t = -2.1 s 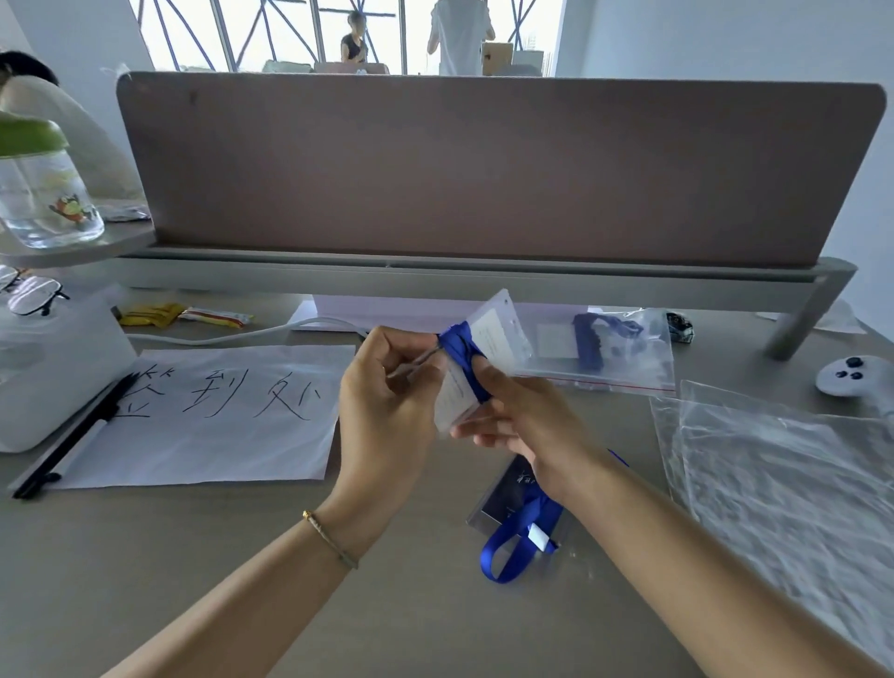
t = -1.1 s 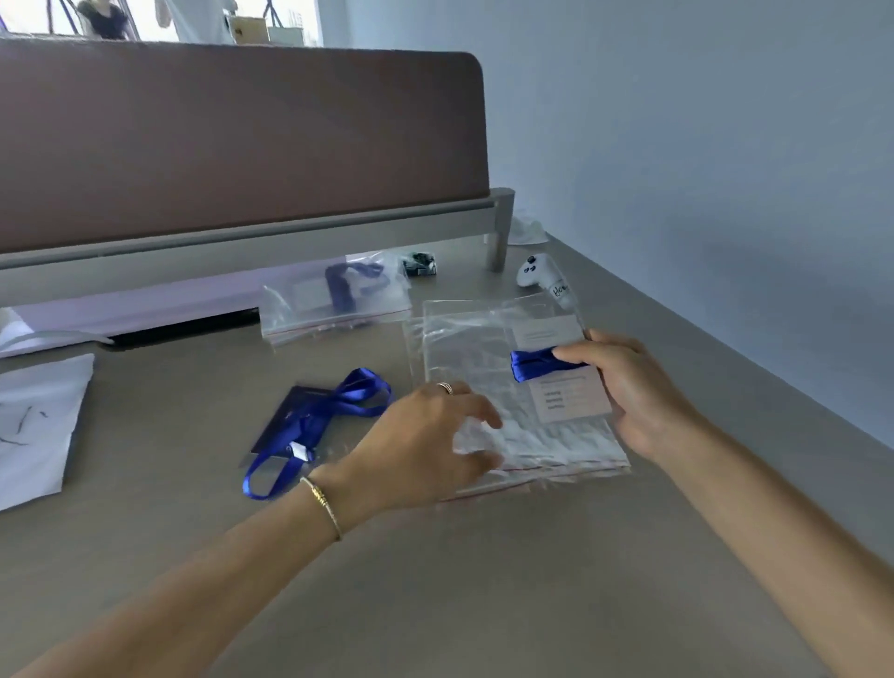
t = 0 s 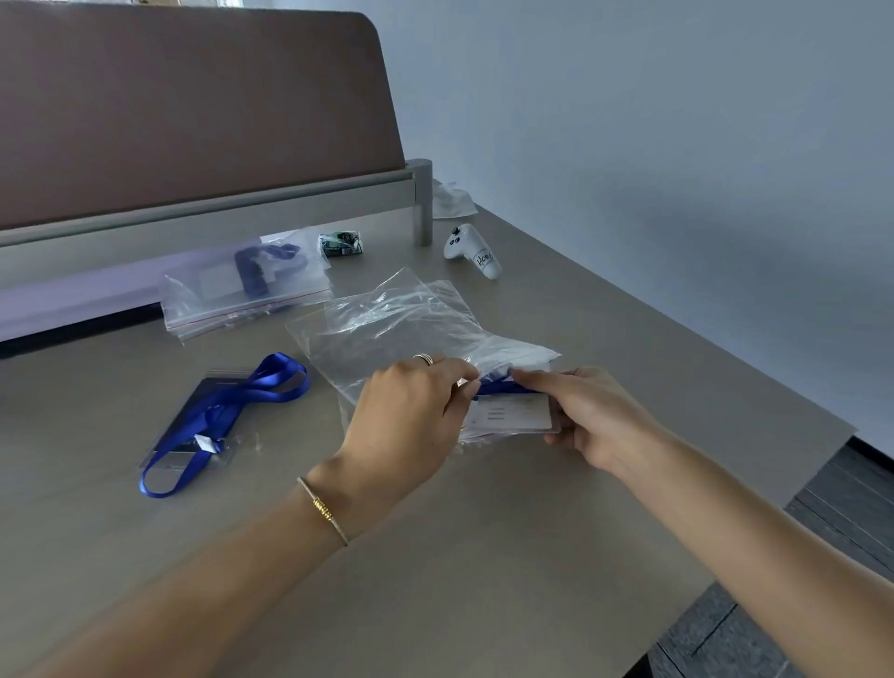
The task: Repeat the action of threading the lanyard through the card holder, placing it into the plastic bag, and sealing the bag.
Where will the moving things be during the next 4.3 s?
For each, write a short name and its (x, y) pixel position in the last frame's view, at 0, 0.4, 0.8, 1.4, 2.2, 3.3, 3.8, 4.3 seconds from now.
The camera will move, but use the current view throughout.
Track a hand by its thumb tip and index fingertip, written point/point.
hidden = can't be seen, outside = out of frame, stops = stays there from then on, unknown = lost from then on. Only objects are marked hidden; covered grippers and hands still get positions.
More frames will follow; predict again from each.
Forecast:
white card holder with blue lanyard: (506, 400) (475, 372) (470, 392) (421, 368) (393, 347) (430, 476) stops
clear zip bag: (426, 350) (423, 350) (427, 355) (413, 350) (386, 237) (419, 389) stops
left hand: (471, 378)/(476, 376) (477, 389)/(480, 386) (459, 393)/(462, 391) (349, 387)/(345, 379) (180, 49)/(193, 70) (406, 438)/(405, 430) (406, 428)/(407, 404) (398, 364)/(408, 355)
right hand: (507, 375)/(510, 389) (490, 384)/(483, 390) (520, 369)/(550, 379) (506, 323)/(491, 320) (555, 63)/(518, 57) (438, 412)/(444, 420) (428, 419)/(414, 389) (423, 365)/(421, 367)

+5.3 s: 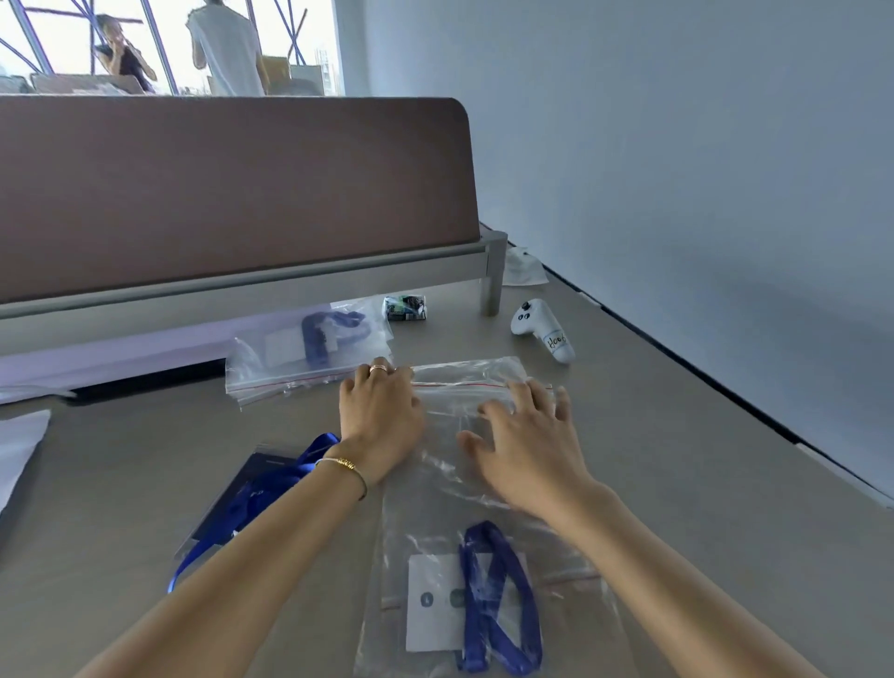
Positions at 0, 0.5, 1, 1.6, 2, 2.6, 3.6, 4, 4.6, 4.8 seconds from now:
clear zip bag: (482, 524) (480, 487) (482, 474) (486, 478) (480, 481) (474, 479) (470, 484) (471, 485) (471, 497) (471, 497)
left hand: (406, 391)/(409, 378) (416, 370)/(423, 359) (426, 378)/(423, 366) (438, 378)/(442, 363) (421, 374)/(425, 370) (404, 367)/(406, 363) (383, 363)/(388, 360) (385, 359)/(388, 357) (394, 365)/(401, 337) (420, 350)/(429, 329)
right hand: (461, 431)/(479, 409) (438, 379)/(429, 363) (442, 382)/(440, 381) (444, 376)/(443, 378) (444, 377)/(451, 377) (465, 367)/(477, 366) (515, 362)/(502, 361) (529, 352)/(500, 350) (532, 349)/(503, 340) (523, 342)/(491, 332)

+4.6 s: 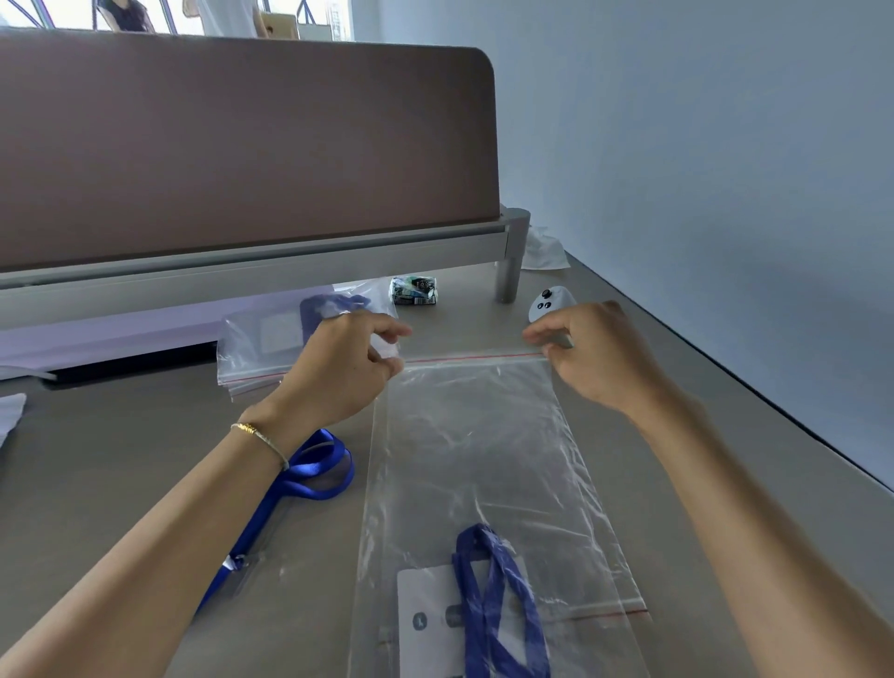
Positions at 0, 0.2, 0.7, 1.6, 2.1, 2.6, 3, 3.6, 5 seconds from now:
white card holder with blue lanyard: (472, 612) (472, 612) (472, 612) (471, 495) (461, 483) (479, 469) (477, 462) (471, 427) (318, 317)
clear zip bag: (485, 507) (485, 507) (485, 507) (473, 464) (466, 458) (475, 470) (471, 467) (463, 439) (289, 316)
left hand: (401, 358)/(410, 326) (432, 345)/(443, 321) (463, 640)/(465, 568) (425, 499)/(431, 466) (438, 539)/(446, 460) (415, 467)/(424, 449) (419, 458)/(416, 412) (411, 454)/(413, 441) (261, 335)/(262, 320)
right hand: (558, 346)/(524, 333) (550, 338)/(512, 325) (506, 630)/(488, 565) (514, 473)/(489, 454) (510, 527)/(476, 461) (534, 449)/(521, 470) (518, 440)/(497, 406) (526, 417)/(493, 402) (373, 317)/(359, 289)

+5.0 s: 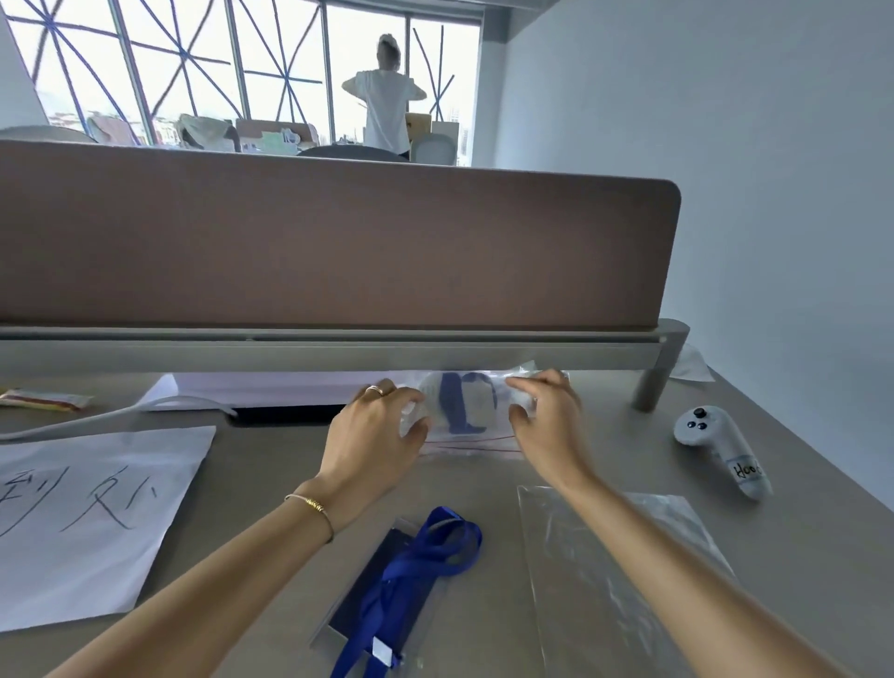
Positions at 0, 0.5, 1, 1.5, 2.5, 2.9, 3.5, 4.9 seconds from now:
white card holder with blue lanyard: (468, 403) (467, 415) (449, 502) stops
clear zip bag: (468, 410) (470, 425) (414, 549) stops
card holder with dark blue card: (380, 594) (380, 594) (381, 607) (348, 587) (303, 600) (320, 528) (348, 529) (354, 605)
blue lanyard: (408, 580) (408, 580) (394, 624) (358, 669) (460, 596) (449, 618) (422, 634) (387, 644)
left hand: (423, 415)/(424, 399) (416, 425)/(418, 394) (356, 571)/(393, 548) (334, 599)/(331, 523) (297, 609)/(319, 545) (321, 525)/(334, 514) (341, 527)/(373, 489) (331, 527)/(317, 547)
right hand: (519, 410)/(508, 380) (520, 433)/(525, 391) (475, 587)/(397, 555) (397, 618)/(416, 626) (460, 543)/(443, 563) (413, 505)/(411, 531) (384, 518)/(381, 561) (403, 582)/(401, 615)

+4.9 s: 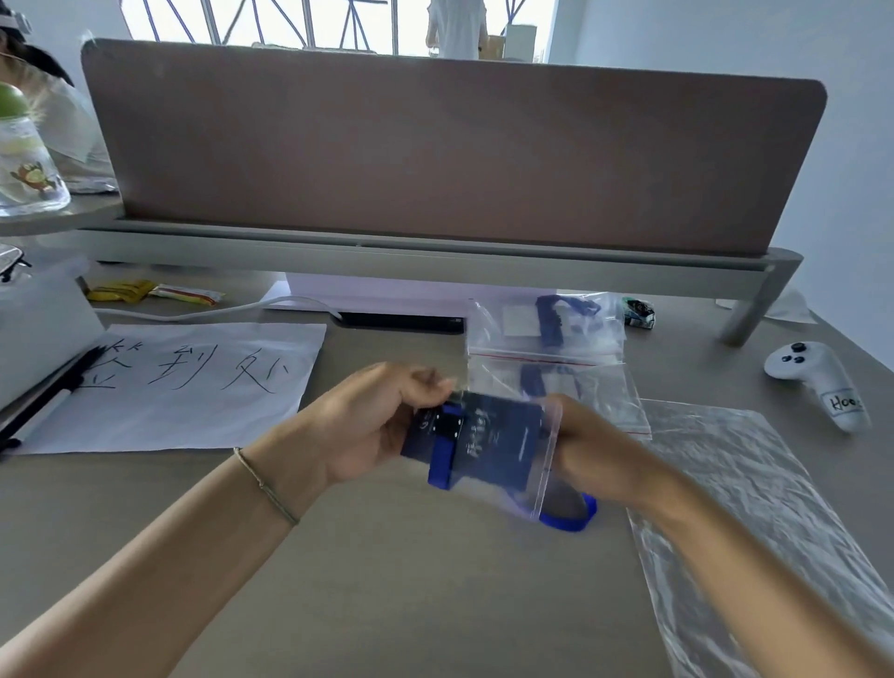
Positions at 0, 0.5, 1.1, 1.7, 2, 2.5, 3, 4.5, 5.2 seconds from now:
clear zip bag: (761, 531) (761, 531) (761, 531) (761, 531) (761, 531) (761, 531) (761, 531) (825, 616) (859, 594)
card holder with dark blue card: (482, 445) (464, 477) (428, 353) (457, 504) (455, 524) (458, 401) (477, 374) outside outside
blue lanyard: (503, 482) (502, 435) (449, 426) (443, 471) (447, 493) (444, 408) (469, 379) outside outside
left hand: (452, 393)/(448, 401) (449, 400)/(447, 429) (382, 330)/(399, 336) (466, 433)/(454, 444) (462, 440)/(459, 466) (421, 356)/(424, 392) (426, 355)/(447, 375) outside (879, 673)/(844, 676)
right hand: (508, 446)/(509, 469) (504, 395)/(535, 435) (454, 443)/(476, 491) (493, 451)/(516, 489) (495, 427)/(531, 467) (462, 425)/(473, 467) (493, 390)/(476, 433) outside outside

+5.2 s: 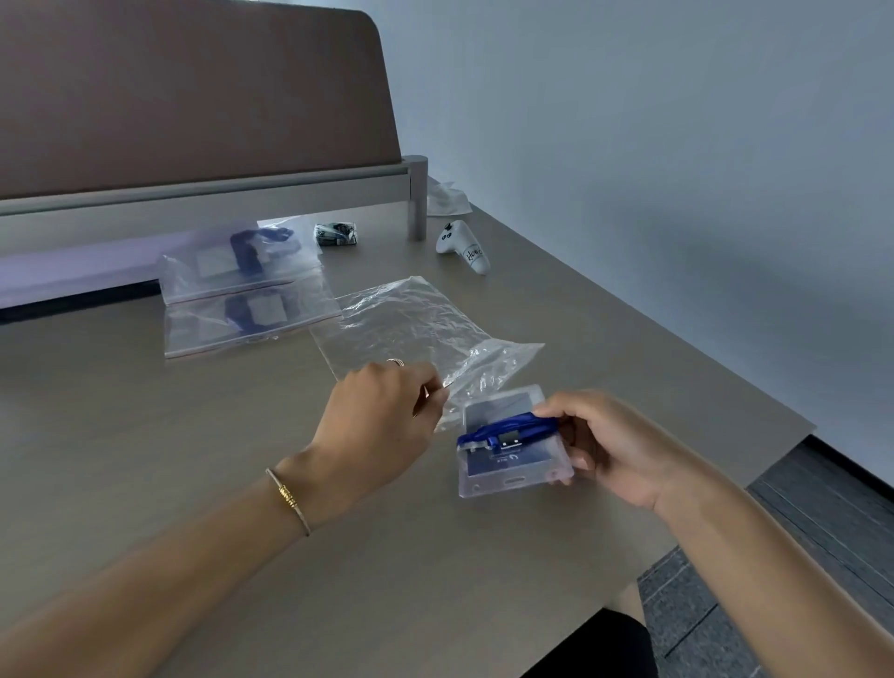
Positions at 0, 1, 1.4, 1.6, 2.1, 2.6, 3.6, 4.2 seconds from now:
clear zip bag: (419, 343) (424, 369) (423, 333) (419, 296) (398, 260) (401, 354) (403, 405) (403, 405)
card holder with dark blue card: (508, 442) (439, 378) (435, 355) (411, 326) (400, 390) (410, 450) (418, 465) (418, 465)
blue lanyard: (508, 432) (442, 369) (435, 352) (409, 315) (385, 380) (401, 445) (410, 467) (410, 467)
left hand: (442, 383)/(435, 396) (378, 406)/(357, 401) (354, 375)/(364, 365) (313, 281)/(332, 271) (206, 102)/(242, 59) (286, 235)/(284, 189) (390, 371)/(398, 364) (377, 326)/(390, 314)
right hand: (533, 412)/(536, 440) (526, 386)/(515, 366) (514, 330)/(510, 319) (508, 292)/(507, 259) (557, 149)/(536, 91) (482, 252)/(495, 181) (409, 373)/(398, 377) (401, 328)/(393, 328)

